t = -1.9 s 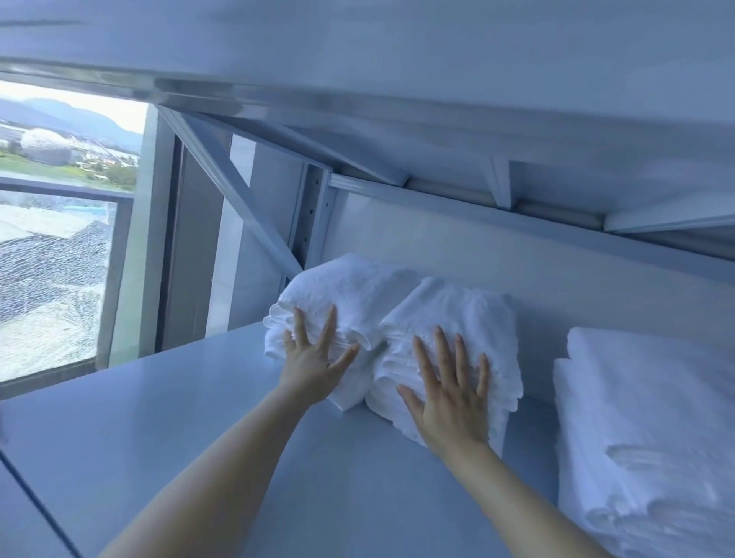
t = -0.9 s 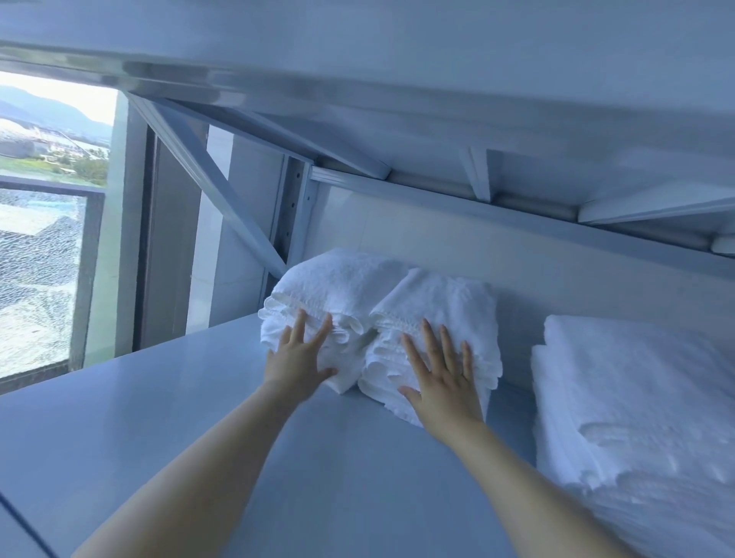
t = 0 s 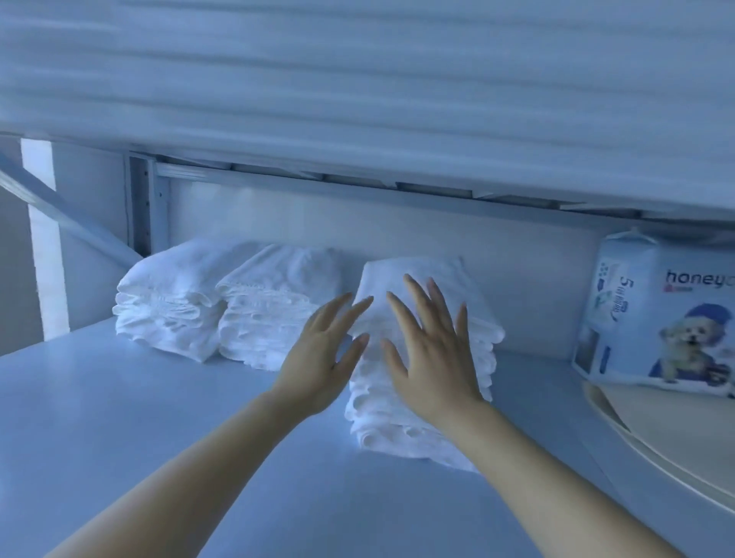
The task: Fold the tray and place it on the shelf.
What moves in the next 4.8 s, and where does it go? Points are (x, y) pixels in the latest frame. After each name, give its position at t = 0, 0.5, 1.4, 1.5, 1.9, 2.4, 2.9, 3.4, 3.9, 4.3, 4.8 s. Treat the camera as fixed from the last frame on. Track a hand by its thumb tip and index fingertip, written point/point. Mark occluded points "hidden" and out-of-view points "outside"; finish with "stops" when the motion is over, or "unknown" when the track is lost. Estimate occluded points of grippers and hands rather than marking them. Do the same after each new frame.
stack of folded white towels: (423, 357) (411, 351) (377, 317) (377, 317) (380, 311) (394, 322) stops
stack of folded white towels: (276, 305) (276, 305) (276, 305) (276, 305) (276, 305) (276, 305) (278, 290) (270, 299) stops
left hand: (366, 336)/(373, 295) (417, 408)/(421, 337) (341, 349)/(372, 298) (343, 362)/(367, 312) (352, 365)/(362, 335) (272, 368)/(272, 334) (260, 353)/(271, 323) (236, 331)/(240, 308) (227, 343)/(205, 312) (231, 341)/(208, 310) (237, 344)/(218, 315)
right hand: (386, 337)/(391, 296) (432, 424)/(439, 345) (384, 362)/(391, 300) (384, 363)/(393, 301) (393, 402)/(389, 344) (298, 374)/(294, 335) (269, 352)/(288, 327) (276, 362)/(283, 336) stops

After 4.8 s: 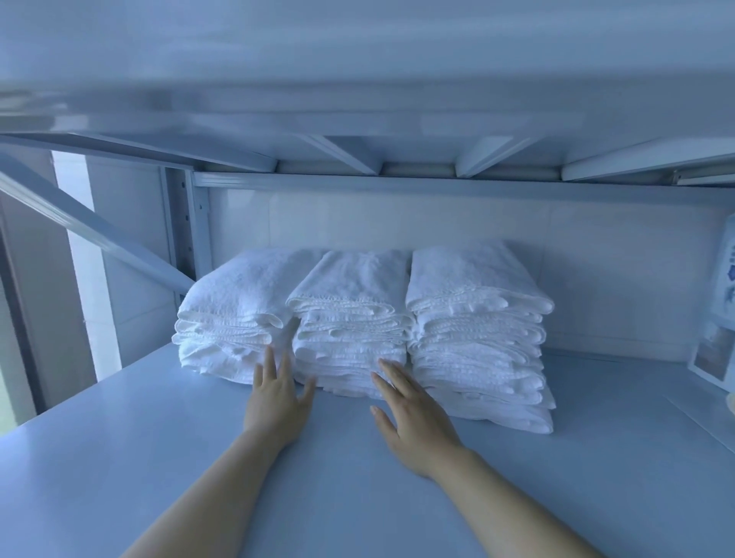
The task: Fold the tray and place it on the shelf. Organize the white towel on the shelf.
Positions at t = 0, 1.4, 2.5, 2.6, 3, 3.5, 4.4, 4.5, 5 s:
left hand: (313, 375)/(286, 341) outside unknown
right hand: (377, 405)/(371, 366) outside unknown

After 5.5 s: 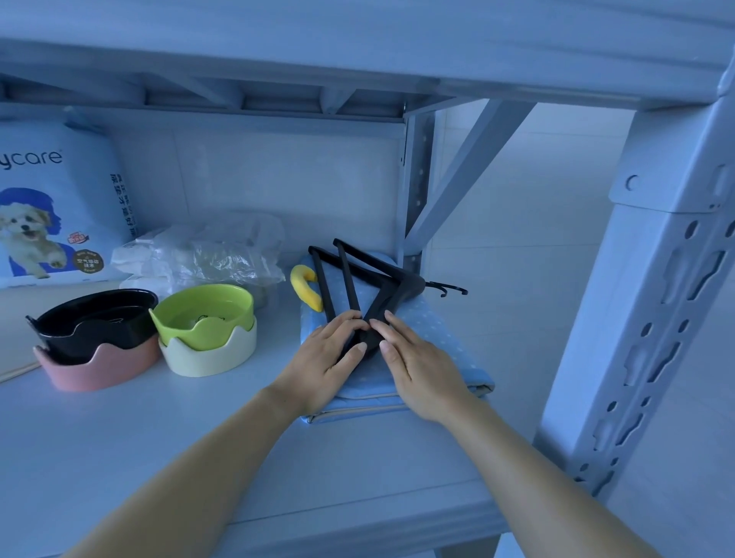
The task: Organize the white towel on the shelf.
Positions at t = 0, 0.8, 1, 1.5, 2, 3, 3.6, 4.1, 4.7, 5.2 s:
folded blue dotted mat: (388, 345) (342, 350) stops
bunch of black hangers: (367, 291) (362, 291) (361, 290) (356, 291) (355, 288) (349, 285) (349, 286) (341, 285) (319, 285) (316, 285)
left hand: (363, 343)/(371, 327) (369, 346)/(372, 329) (366, 347)/(369, 330) (363, 368)/(367, 321) (360, 351)/(360, 307) (354, 349)/(339, 293) (364, 355)/(339, 291) (349, 351)/(328, 291) (320, 353)/(301, 294) (314, 353)/(295, 294)
right hand: (382, 343)/(370, 319) (375, 340)/(373, 316) (373, 339)/(370, 315) (371, 338)/(368, 313) (366, 327)/(365, 302) (359, 306)/(369, 289) (359, 307)/(372, 289) (347, 309)/(362, 291) (320, 311)/(339, 292) (315, 311)/(337, 293)

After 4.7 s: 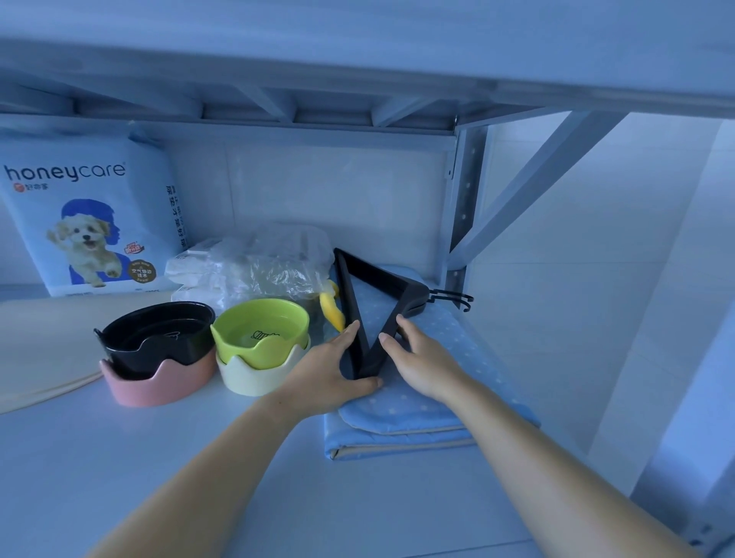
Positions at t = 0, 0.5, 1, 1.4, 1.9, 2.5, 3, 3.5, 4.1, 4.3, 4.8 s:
bunch of black hangers: (377, 304) (375, 304) (373, 308) (374, 308) (399, 332) (399, 332) (380, 315) (365, 314) (356, 315) stops
left hand: (384, 378)/(360, 312) (377, 377)/(354, 312) (376, 375)/(348, 318) (376, 376)/(347, 317) (381, 412)/(356, 347) (386, 453)/(357, 376) (353, 387)/(340, 337) (335, 391)/(334, 349) (328, 393)/(325, 346) stops
right hand: (382, 332)/(396, 311) (377, 332)/(394, 312) (370, 334)/(388, 313) (371, 331)/(390, 310) (418, 384)/(423, 358) (433, 393)/(440, 358) (371, 366)/(395, 327) (365, 367)/(374, 336) (332, 369)/(343, 332) (332, 375)/(353, 328) (330, 383)/(355, 328)

